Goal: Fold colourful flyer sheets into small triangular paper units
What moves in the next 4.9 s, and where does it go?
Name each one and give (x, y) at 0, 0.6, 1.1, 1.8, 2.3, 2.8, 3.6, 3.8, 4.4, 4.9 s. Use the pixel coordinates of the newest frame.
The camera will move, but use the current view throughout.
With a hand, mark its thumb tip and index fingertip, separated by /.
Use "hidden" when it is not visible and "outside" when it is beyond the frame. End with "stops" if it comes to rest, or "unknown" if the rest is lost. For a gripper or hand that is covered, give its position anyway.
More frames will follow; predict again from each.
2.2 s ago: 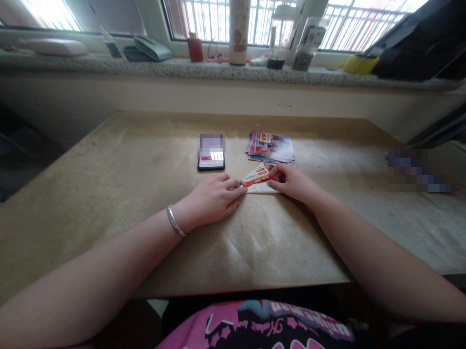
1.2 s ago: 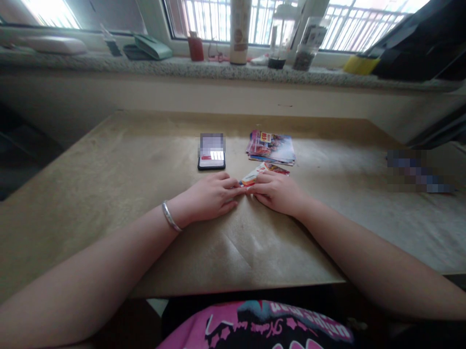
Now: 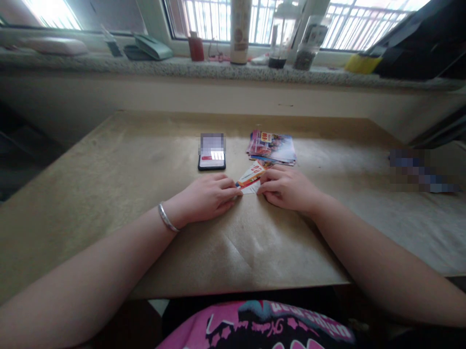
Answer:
left hand: (234, 202)/(242, 196) (235, 202)/(242, 196) (234, 201)/(242, 196) (236, 201)/(243, 194) (239, 202)/(247, 195) (232, 200)/(241, 197) (218, 198)/(228, 202) stops
right hand: (265, 191)/(258, 195) (274, 190)/(265, 195) (286, 188)/(273, 194) (295, 185)/(285, 194) (261, 188)/(261, 188) (262, 189)/(263, 188) (261, 189)/(254, 193) (259, 193)/(249, 197) (277, 190)/(269, 197) (287, 189)/(278, 196)

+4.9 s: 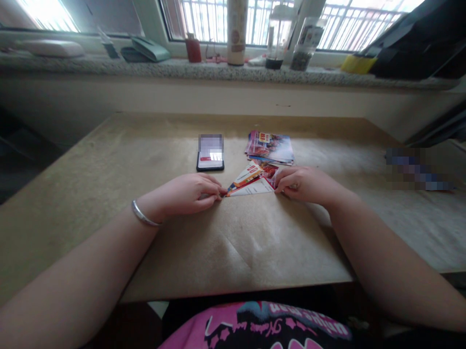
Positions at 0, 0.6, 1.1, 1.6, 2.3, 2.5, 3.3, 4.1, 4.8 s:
folded colourful flyer sheet: (253, 181) (252, 180) (251, 181) (251, 181) (247, 184) (247, 184) (247, 183) (252, 188) (248, 189)
left hand: (217, 197)/(225, 201) (230, 201)/(239, 194) (222, 198)/(227, 201) (221, 196)/(223, 201) (229, 197)/(239, 189) (229, 198)/(240, 189) (231, 199)/(240, 189) (238, 203)/(253, 196) (230, 195)/(237, 189)
right hand: (285, 189)/(277, 196) (269, 187)/(262, 186) (270, 188)/(264, 188) (265, 190)/(262, 178) (263, 185)/(257, 180) (263, 183)/(254, 177) (263, 178)/(261, 184) (265, 198)/(256, 183) (265, 199)/(255, 178)

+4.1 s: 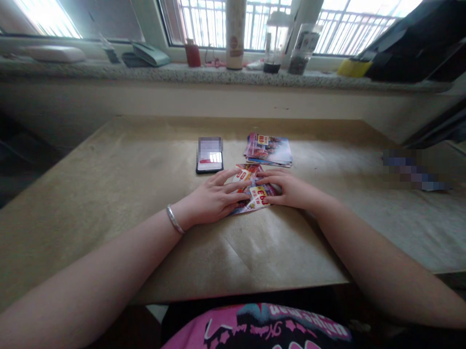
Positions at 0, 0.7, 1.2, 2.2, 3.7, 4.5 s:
folded colourful flyer sheet: (251, 190) (247, 191) (246, 190) (245, 190) (248, 185) (250, 180)
left hand: (238, 205)/(252, 198) (229, 198)/(236, 192) (231, 200)/(234, 191) (229, 203)/(232, 185) (241, 212)/(254, 195) (242, 212)/(256, 203)
right hand: (264, 200)/(255, 185) (264, 201)/(254, 181) (261, 195)/(254, 176) (266, 195)/(256, 192) (268, 197)/(261, 199) (265, 190)/(262, 192)

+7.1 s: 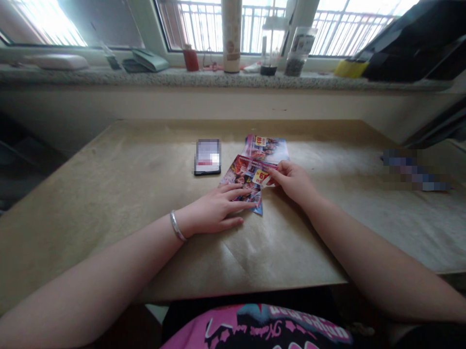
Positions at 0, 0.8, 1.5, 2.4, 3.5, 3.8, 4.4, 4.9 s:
folded colourful flyer sheet: (248, 180) (246, 180) (244, 194) (245, 185) (243, 177) (248, 168) (244, 169) (244, 174)
left hand: (243, 220)/(257, 206) (240, 215)/(249, 197) (245, 213)/(251, 175) (237, 193)/(238, 193) (234, 188)/(242, 169) (249, 183)/(255, 175) (244, 177)/(249, 173) (241, 174)/(244, 175)
right hand: (265, 169)/(277, 177) (260, 187)/(268, 186) (258, 190)/(257, 190) (257, 188)/(257, 190) (258, 182)/(263, 186) (261, 176)/(263, 179) (258, 172)/(250, 172) (258, 177)/(255, 179)

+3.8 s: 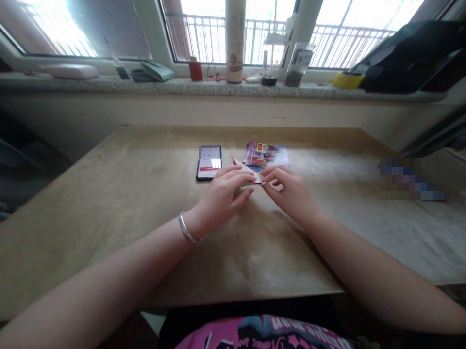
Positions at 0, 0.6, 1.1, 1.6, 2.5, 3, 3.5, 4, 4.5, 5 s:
left hand: (252, 190)/(258, 182) (247, 183)/(252, 180) (244, 180)/(247, 182) (246, 184)/(251, 182) (252, 188)/(248, 186) (249, 188)/(248, 188) (250, 190)/(249, 189) (249, 188)/(247, 187) (246, 187)/(248, 186) (246, 186)/(246, 177)
right hand: (263, 183)/(265, 186) (261, 179)/(253, 179) (261, 184)/(258, 186) (259, 186)/(258, 187) (257, 188)/(255, 187) (258, 188)/(259, 191) (256, 190)/(256, 189) (257, 187)/(258, 188) (261, 182)/(262, 184) (259, 184)/(261, 186)

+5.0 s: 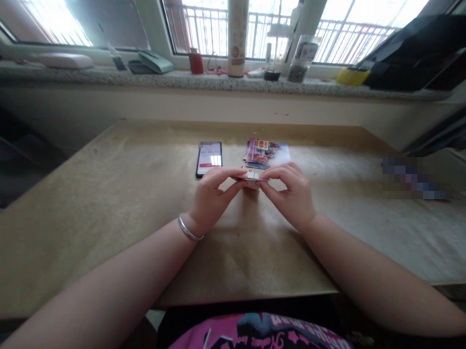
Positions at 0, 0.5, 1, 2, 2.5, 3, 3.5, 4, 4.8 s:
left hand: (246, 184)/(246, 174) (247, 185)/(247, 183) (249, 187)/(247, 186) (248, 187)/(249, 187) (247, 188)/(248, 189) (247, 189)/(248, 192) (252, 189)/(247, 192) (252, 188)/(245, 191) (249, 187)/(242, 190)
right hand: (260, 181)/(262, 183) (259, 183)/(261, 184) (259, 186)/(260, 187) (258, 185)/(257, 188) (255, 187)/(253, 191) (255, 188)/(254, 192) (256, 188)/(255, 191) (261, 187)/(259, 189) (263, 183)/(260, 185)

